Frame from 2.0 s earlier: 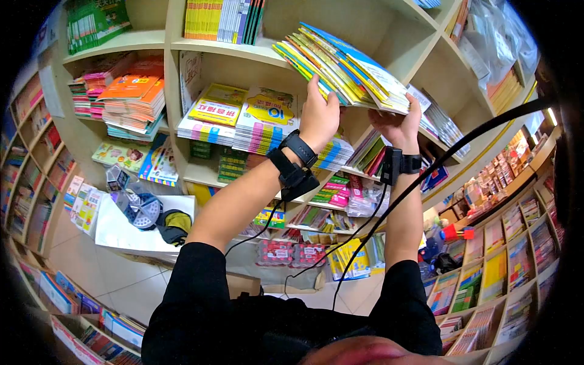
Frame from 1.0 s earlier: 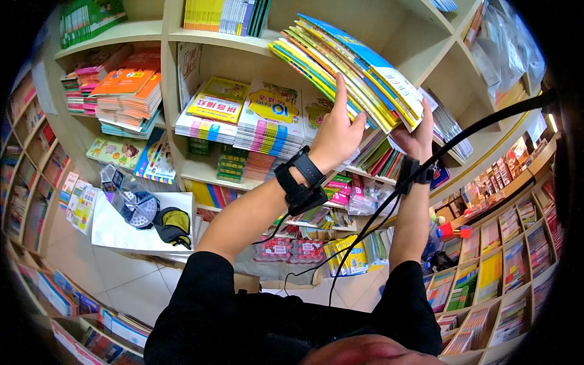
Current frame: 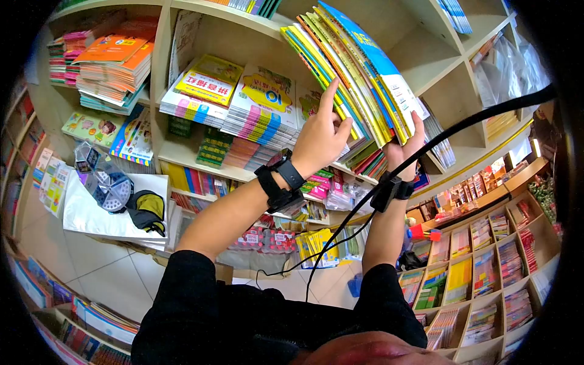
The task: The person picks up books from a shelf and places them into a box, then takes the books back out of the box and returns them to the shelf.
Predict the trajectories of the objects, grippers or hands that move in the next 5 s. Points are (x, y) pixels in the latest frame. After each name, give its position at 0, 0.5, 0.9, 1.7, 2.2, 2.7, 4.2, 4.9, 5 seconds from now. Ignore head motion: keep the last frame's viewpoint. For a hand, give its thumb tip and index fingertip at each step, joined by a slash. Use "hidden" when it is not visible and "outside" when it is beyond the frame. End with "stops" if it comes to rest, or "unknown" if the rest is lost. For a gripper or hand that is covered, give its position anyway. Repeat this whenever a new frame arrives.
yellow workbook with pink oval title: (323, 80) (328, 83) (329, 83) (332, 83) (321, 87) (320, 85) (321, 93) (193, 49) outside
left hand: (349, 119)/(331, 80) (312, 106)/(315, 65) (313, 111)/(318, 72) (331, 105)/(314, 78) (336, 103)/(335, 95) (332, 97)/(329, 81) (328, 83)/(328, 71) (220, 80)/(214, 45) (258, 12)/outside
right hand: (414, 109)/(403, 100) (415, 109)/(404, 102) (416, 109)/(403, 103) (416, 109)/(404, 102) (415, 109)/(403, 101) (414, 109)/(400, 100) (412, 110)/(409, 100) (406, 87)/(398, 87) (403, 86)/(396, 88)

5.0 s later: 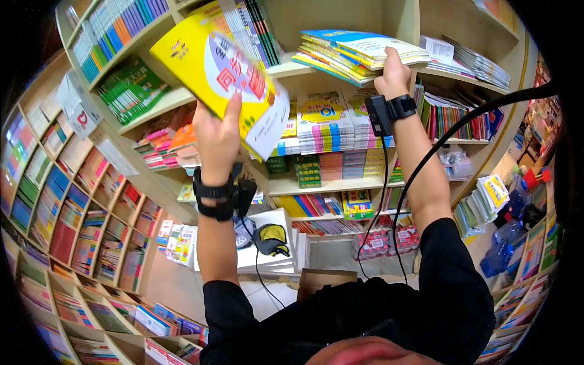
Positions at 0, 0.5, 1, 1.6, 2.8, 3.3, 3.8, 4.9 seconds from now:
yellow workbook with pink oval title: (225, 84) (263, 22) (268, 28) (276, 21) (281, 15) (268, 18) stops
left hand: (237, 93)/(229, 81) (267, 32)/(247, 29) (271, 27)/(256, 19) (273, 35)/(262, 17) (283, 42)/(293, 33) (285, 42)/(281, 42) (276, 53)/(278, 40) (280, 44)/(274, 23)

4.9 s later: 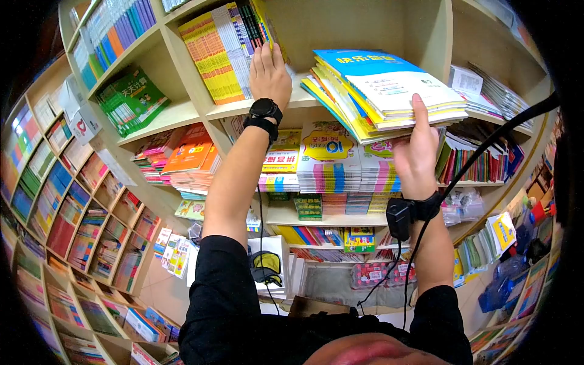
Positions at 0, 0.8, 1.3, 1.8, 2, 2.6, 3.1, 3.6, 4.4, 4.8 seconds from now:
stack of assorted thin workbooks: (377, 100) (373, 99) (372, 98) (389, 106) (367, 102) (374, 136) (359, 259) (316, 319) (303, 334) (299, 327)
yellow workbook with pink oval title: (272, 35) (267, 37) (264, 78) stops
blue and white workbooks: (387, 80) (385, 80) (384, 81) (398, 87) (390, 85) (385, 112) (362, 250) (317, 317) (304, 335) (301, 328)
left hand: (283, 67)/(275, 42) (287, 67)/(272, 44) (297, 231)/(290, 216) (259, 304)/(257, 297) (266, 296)/(263, 288) (330, 144)/(330, 133) (271, 235)/(311, 232) (267, 314)/(281, 317) (284, 337)/(287, 340) (292, 332)/(287, 333)
right hand: (416, 96)/(413, 89) (418, 95)/(412, 88) (415, 88)/(409, 85) (402, 117)/(407, 87) (404, 119)/(410, 98) (429, 141)/(423, 128) (416, 263)/(407, 250) (356, 311)/(349, 307) (326, 320)/(324, 325) (317, 312)/(317, 316)

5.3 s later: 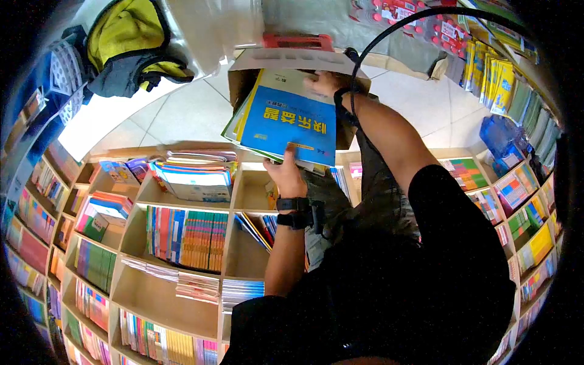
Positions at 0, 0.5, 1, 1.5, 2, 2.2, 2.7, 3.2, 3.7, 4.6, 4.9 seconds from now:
stack of assorted thin workbooks: (283, 123) (289, 129) (279, 138) (279, 138) hidden hidden hidden hidden hidden hidden hidden
blue and white workbooks: (292, 117) (300, 109) (297, 101) (320, 170) outside hidden hidden hidden hidden hidden hidden
left hand: (289, 143)/(273, 144) (294, 139)/(286, 143) (264, 161)/(253, 158) (224, 220)/(217, 202) unknown
right hand: (301, 79)/(310, 67) (321, 120)/(325, 107) (326, 107)/(324, 108) (367, 175)/(357, 168) unknown

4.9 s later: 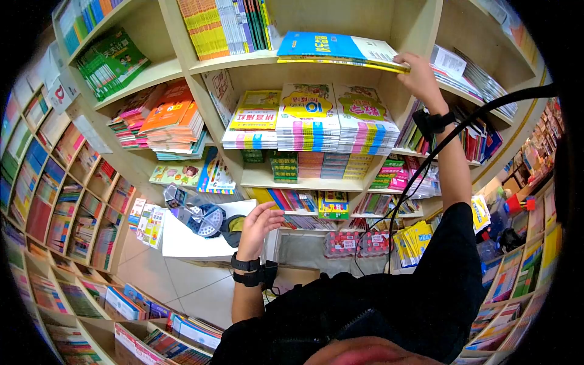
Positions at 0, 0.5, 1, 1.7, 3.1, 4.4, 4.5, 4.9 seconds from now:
left hand: (267, 208)/(273, 201) (247, 216)/(253, 210) (243, 225)/(248, 220) (307, 90)/(313, 92) (336, 60)/(342, 69) (308, 81)/(313, 81) (304, 76)/(311, 77) (288, 69)/(298, 74)
right hand: (400, 68)/(397, 54) (357, 56)/(355, 51) (360, 61)/(354, 47) (357, 51)/(345, 43) (369, 50)/(360, 45) (354, 53)/(356, 44) stops

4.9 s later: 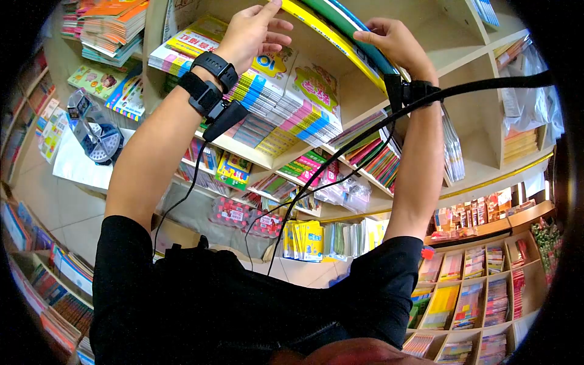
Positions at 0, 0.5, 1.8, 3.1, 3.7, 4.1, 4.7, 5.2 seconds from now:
blue and white workbooks: (351, 29) (341, 17) (341, 21) (350, 24) (364, 14) (351, 16) (349, 26) (344, 35)
yellow workbook with cartoon and QR code: hidden hidden (328, 35) (352, 37) (343, 28) (322, 21) (300, 39) (227, 57)
left hand: (274, 2)/(280, 14) outside/(281, 9) (293, 4)/(291, 15) (347, 14)/(349, 24) (338, 6)/(338, 8) outside (288, 16)/(290, 16) outside
right hand: (355, 33)/(362, 31) (356, 34)/(363, 33) (352, 50)/(361, 45) (374, 30)/(373, 31) (386, 34)/(381, 34) (379, 41)/(375, 44) (355, 64)/(356, 49) (342, 73)/(354, 44)

